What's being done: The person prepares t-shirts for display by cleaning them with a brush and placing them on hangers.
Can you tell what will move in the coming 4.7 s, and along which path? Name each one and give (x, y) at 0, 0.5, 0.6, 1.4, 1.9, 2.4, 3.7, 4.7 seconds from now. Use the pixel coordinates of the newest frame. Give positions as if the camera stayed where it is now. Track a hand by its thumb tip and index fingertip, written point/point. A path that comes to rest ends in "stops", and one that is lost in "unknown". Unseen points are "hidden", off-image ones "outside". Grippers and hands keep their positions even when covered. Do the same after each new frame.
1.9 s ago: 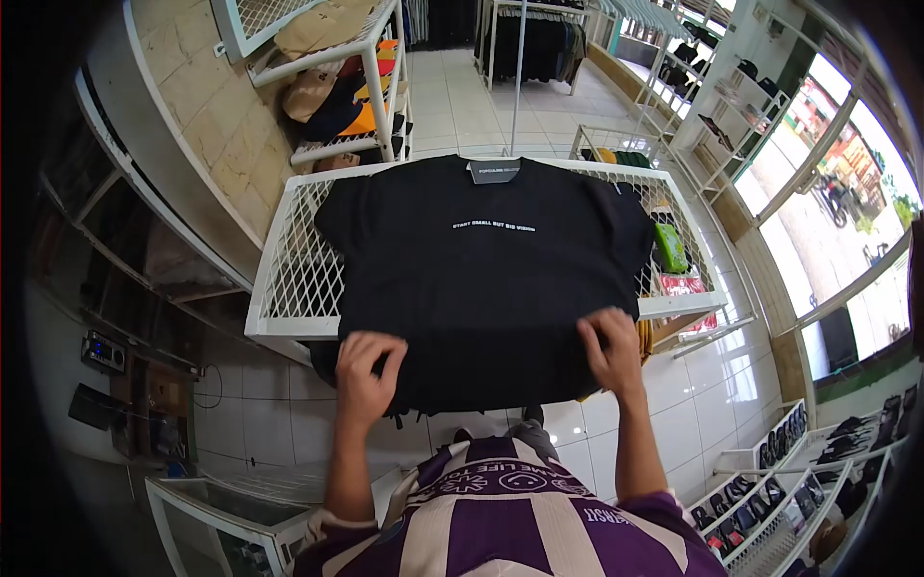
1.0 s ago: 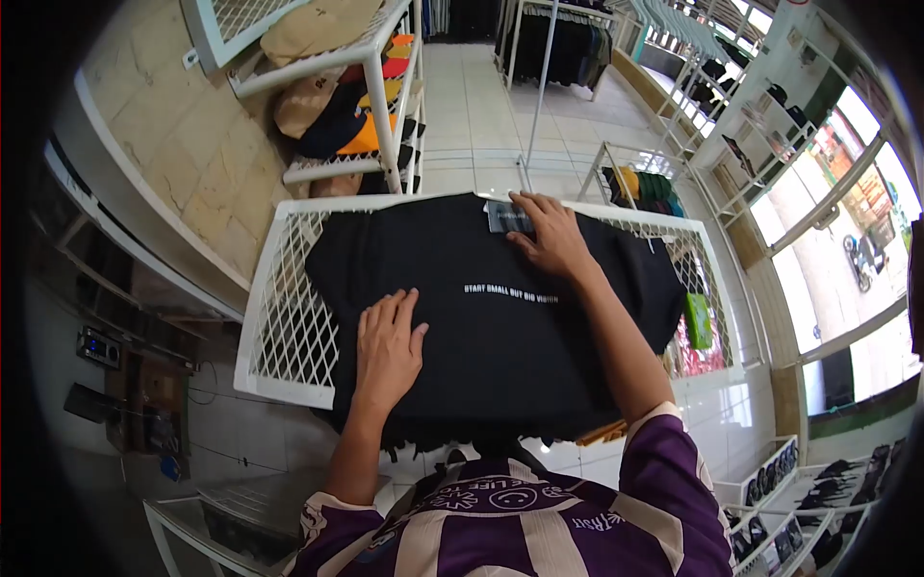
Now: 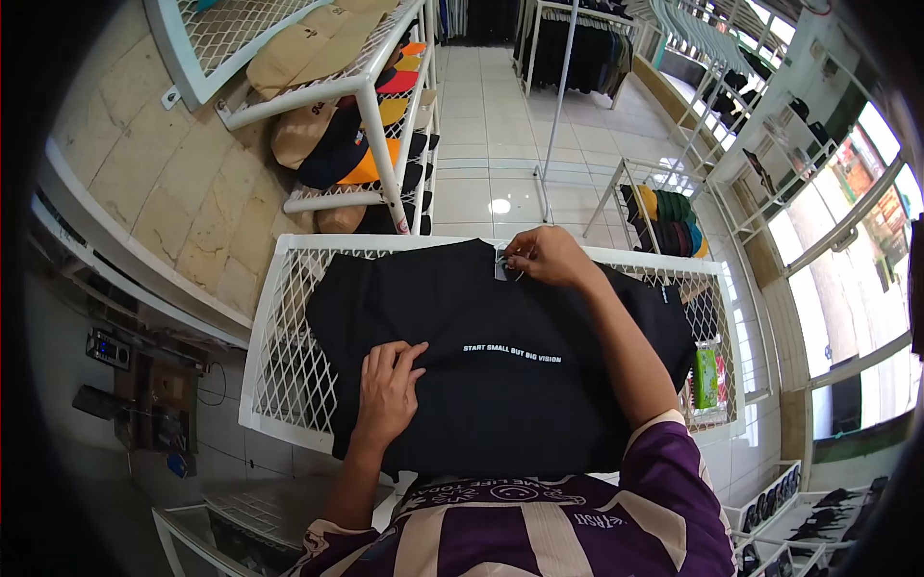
black t-shirt with white slogan: (498, 361) (499, 365) (491, 367) (518, 508) (537, 539) outside outside outside
white hanger with red logo: (515, 265) (524, 253) (533, 239) outside outside outside outside outside
green clothes brush: (705, 378) (705, 378) (705, 378) (705, 378) (705, 378) (705, 378) (600, 570) outside
left hand: (418, 369)/(423, 345) (458, 394)/(457, 367) (456, 393)/(456, 367) outside outside outside outside outside
right hand: (508, 263)/(511, 259) (539, 168)/(530, 165) (565, 136)/(556, 131) outside outside (709, 552)/(727, 539) (575, 572)/(604, 547) outside

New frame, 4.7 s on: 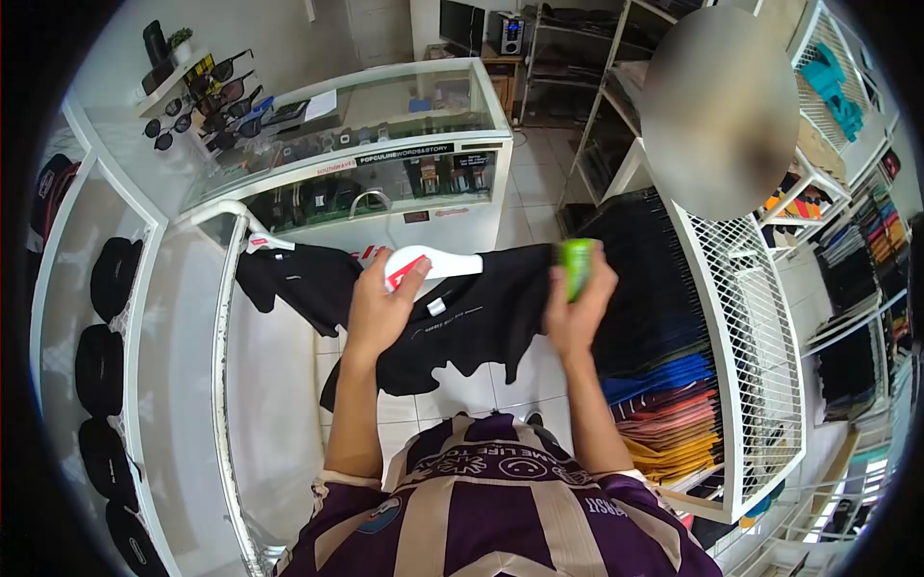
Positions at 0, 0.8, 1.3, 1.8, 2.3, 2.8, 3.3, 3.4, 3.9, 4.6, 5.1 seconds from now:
black t-shirt with white slogan: (455, 320) (457, 303) (486, 316) (498, 288) (493, 295) (484, 301) (479, 329) (479, 333) (454, 343) (419, 351) (431, 330)
white hanger with red logo: (413, 265) (401, 260) (450, 300) (459, 315) (468, 323) (471, 321) (450, 318) (447, 312) (441, 273) (428, 260) (395, 282)
green clothes brush: (576, 267) (597, 270) (606, 260) (620, 248) (584, 262) (547, 280) (583, 278) (563, 290) (541, 328) (472, 297) (503, 291)
left hand: (425, 262)/(412, 266) (414, 264)/(401, 266) (428, 316)/(460, 278) (436, 315)/(467, 293) (444, 325)/(478, 305) (446, 326)/(482, 304) (429, 332)/(461, 301) (434, 322)/(446, 302) (457, 305)/(435, 271) (427, 267)/(425, 261) (389, 271)/(404, 292)
right hand: (556, 270)/(595, 245) (590, 270)/(616, 256) (599, 262)/(618, 244) (609, 253)/(630, 232) (569, 274)/(589, 242) (533, 298)/(553, 257) (575, 286)/(593, 256) (553, 300)/(566, 266) (526, 377)/(523, 313) (466, 316)/(489, 264) (490, 305)/(528, 263)

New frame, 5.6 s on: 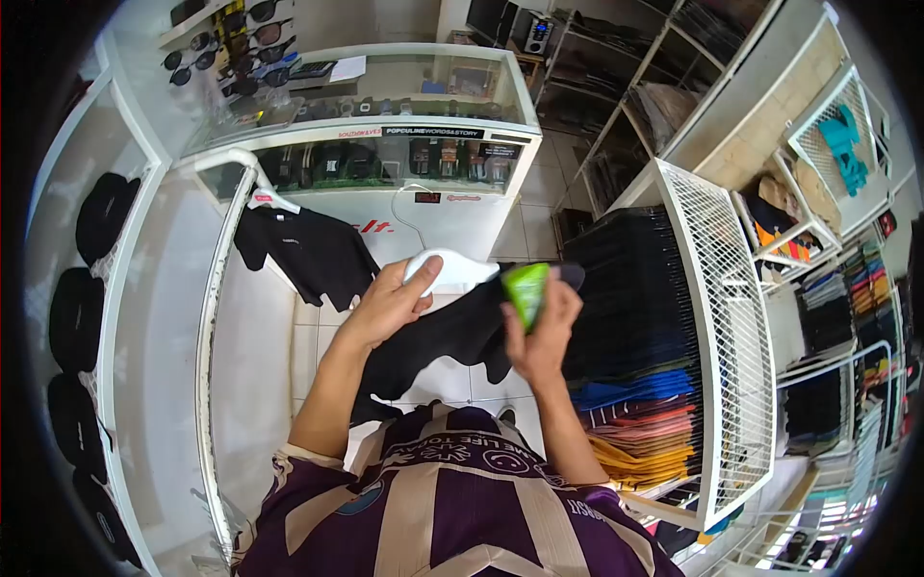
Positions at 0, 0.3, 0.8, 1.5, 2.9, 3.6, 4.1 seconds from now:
black t-shirt with white slogan: (455, 332) (465, 320) (469, 319) (481, 322) (507, 307) (602, 353) (610, 348)
white hanger with red logo: (440, 268) (430, 271) (440, 272) (455, 291) (503, 333) (562, 335) (590, 299)
green clothes brush: (525, 293) (611, 282) (595, 285) (576, 289) (605, 306) (704, 345) (735, 335)
left hand: (434, 255)/(441, 279) (423, 259)/(434, 279) (437, 266)/(443, 284) (462, 307)/(459, 295) (473, 322)/(511, 315) (544, 334)/(573, 319) (592, 309)/(580, 302)
right hand: (509, 307)/(558, 269) (593, 285)/(637, 276) (576, 288)/(623, 269) (558, 302)/(596, 269) (572, 325)/(591, 287) (693, 347)/(711, 338) (721, 337)/(740, 334)

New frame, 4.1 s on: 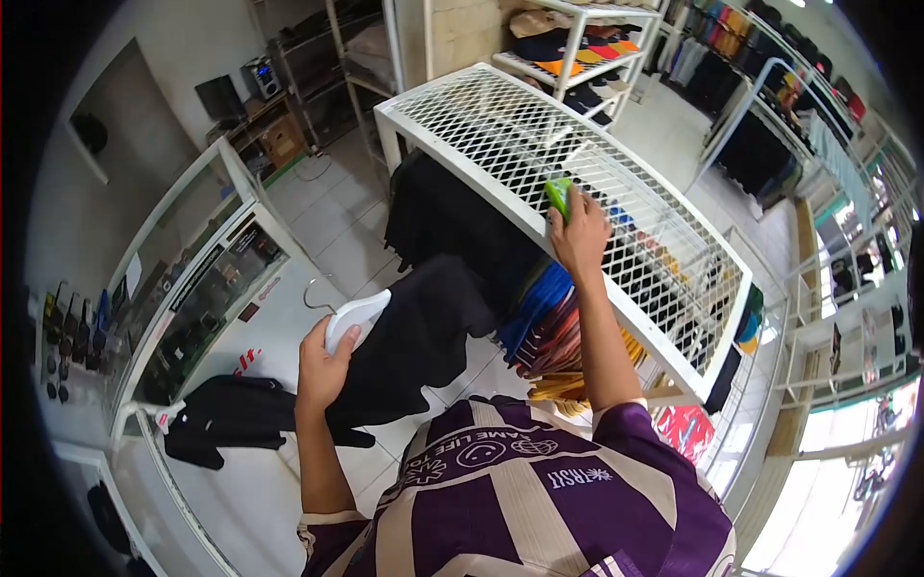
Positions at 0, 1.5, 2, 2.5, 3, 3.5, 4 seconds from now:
black t-shirt with white slogan: (411, 339) (228, 445) (191, 430) (185, 421) (183, 426) (185, 424) (189, 419)
white hanger with red logo: (351, 319) (179, 420) (154, 420) stops
green clothes brush: (559, 198) (520, 212) stops
left hand: (355, 329)/(348, 327) (179, 429)/(173, 425) (145, 416)/(136, 421) (144, 417)/(135, 418) (144, 416)/(134, 417) (141, 412)/(135, 417) (152, 411)/(136, 415)
right hand: (552, 209)/(574, 187) (229, 401)/(224, 391) (201, 407)/(198, 399) (204, 407)/(190, 393) (210, 412)/(189, 395) (193, 406)/(183, 386) (204, 395)/(196, 376)

